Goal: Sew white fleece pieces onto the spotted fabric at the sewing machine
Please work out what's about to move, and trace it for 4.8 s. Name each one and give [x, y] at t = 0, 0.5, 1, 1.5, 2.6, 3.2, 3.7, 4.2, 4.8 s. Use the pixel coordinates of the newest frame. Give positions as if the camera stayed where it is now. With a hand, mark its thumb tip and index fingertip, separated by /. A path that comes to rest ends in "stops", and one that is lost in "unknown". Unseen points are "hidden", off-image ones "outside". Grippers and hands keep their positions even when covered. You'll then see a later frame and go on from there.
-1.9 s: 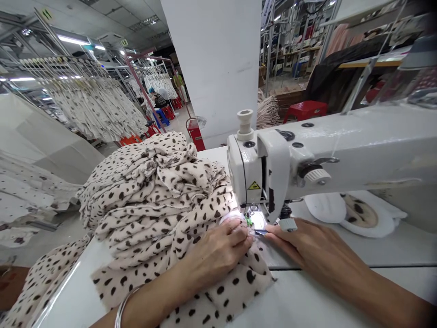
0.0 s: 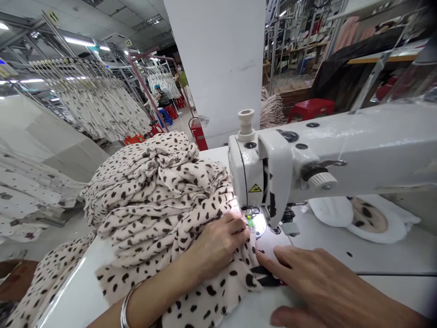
spotted fabric piece: [205, 290] [201, 290] [196, 289] [190, 297] outside outside outside outside outside
white fleece ear piece: hidden hidden hidden hidden [224, 280] [214, 321] [177, 216] [204, 226] [203, 224]
red-handled scissors: [274, 279] [281, 308] [275, 299] [274, 290] [308, 216] stops
left hand: [242, 234]/[250, 236] [238, 231]/[251, 233] [240, 225]/[250, 230] [237, 225]/[249, 232] [220, 283]/[219, 279] [187, 304]/[203, 312] [179, 223]/[181, 219] [222, 282]/[243, 259] [233, 264]/[247, 239]
right hand: [270, 308]/[262, 261] [287, 289]/[253, 263] [284, 286]/[248, 255] [277, 283]/[246, 251] [279, 322]/[269, 277] outside outside outside outside/[253, 321]

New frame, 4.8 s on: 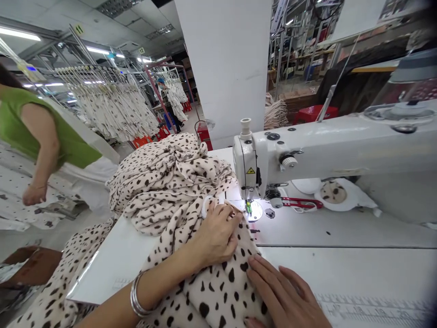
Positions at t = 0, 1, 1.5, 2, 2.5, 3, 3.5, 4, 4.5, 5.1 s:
spotted fabric piece: [215, 284] [207, 274] [220, 255] [219, 265] [207, 253] [207, 253] [207, 253] [219, 253] [218, 253] [223, 274]
white fleece ear piece: [210, 206] [216, 202] stops
white fleece ear piece: [307, 185] [307, 185] [307, 185] [312, 186] [257, 235] [247, 233] [244, 226] [233, 224] [232, 225] [234, 231]
left hand: [234, 236]/[246, 219] [233, 214]/[240, 210] [235, 262]/[249, 252] [252, 237]/[262, 241] [266, 240]/[265, 230] [253, 237]/[246, 211] [253, 223]/[247, 226] [239, 232]/[240, 226] stops
right hand: [249, 312]/[248, 274] [250, 309]/[243, 281] [346, 195]/[358, 191] [308, 178]/[310, 175] [279, 241]/[269, 248] [261, 236]/[260, 236] [257, 227]/[262, 234] [262, 271]/[256, 268] [272, 261]/[261, 259] [271, 244]/[254, 244]

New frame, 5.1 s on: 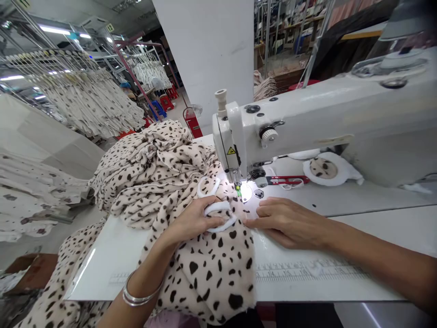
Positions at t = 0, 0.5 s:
right hand: [259, 224]/[243, 226] [281, 269]/[246, 260]

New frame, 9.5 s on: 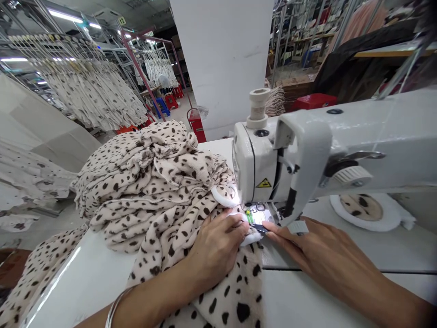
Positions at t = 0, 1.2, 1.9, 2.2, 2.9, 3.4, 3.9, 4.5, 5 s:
spotted fabric piece: [215, 290] [209, 291] [210, 292] [210, 290] [208, 284] [206, 283] [202, 291] [197, 310] outside
white fleece ear piece: [225, 195] [225, 195] [225, 195] [225, 195] [225, 195] [225, 195] [225, 195] [225, 195] [196, 236]
white fleece ear piece: [251, 232] [253, 226] [250, 225] [250, 225] hidden hidden hidden hidden [225, 293]
red-handled scissors: hidden [280, 231] [285, 236] [281, 235] [326, 218] stops
left hand: [241, 233]/[250, 229] [241, 230]/[253, 231] [243, 233]/[251, 233] [245, 233]/[249, 232] [246, 228]/[246, 227] [242, 220]/[242, 226] [237, 218]/[242, 223] [226, 233]/[244, 233] [206, 238]/[202, 217]

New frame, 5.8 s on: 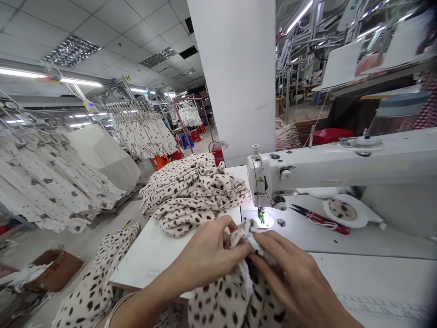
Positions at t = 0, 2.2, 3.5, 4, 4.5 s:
spotted fabric piece: [229, 292] outside [87, 277] stops
spotted fabric piece: hidden [184, 187] [184, 187] [190, 182] [174, 207]
left hand: [247, 242]/[239, 242] outside unknown

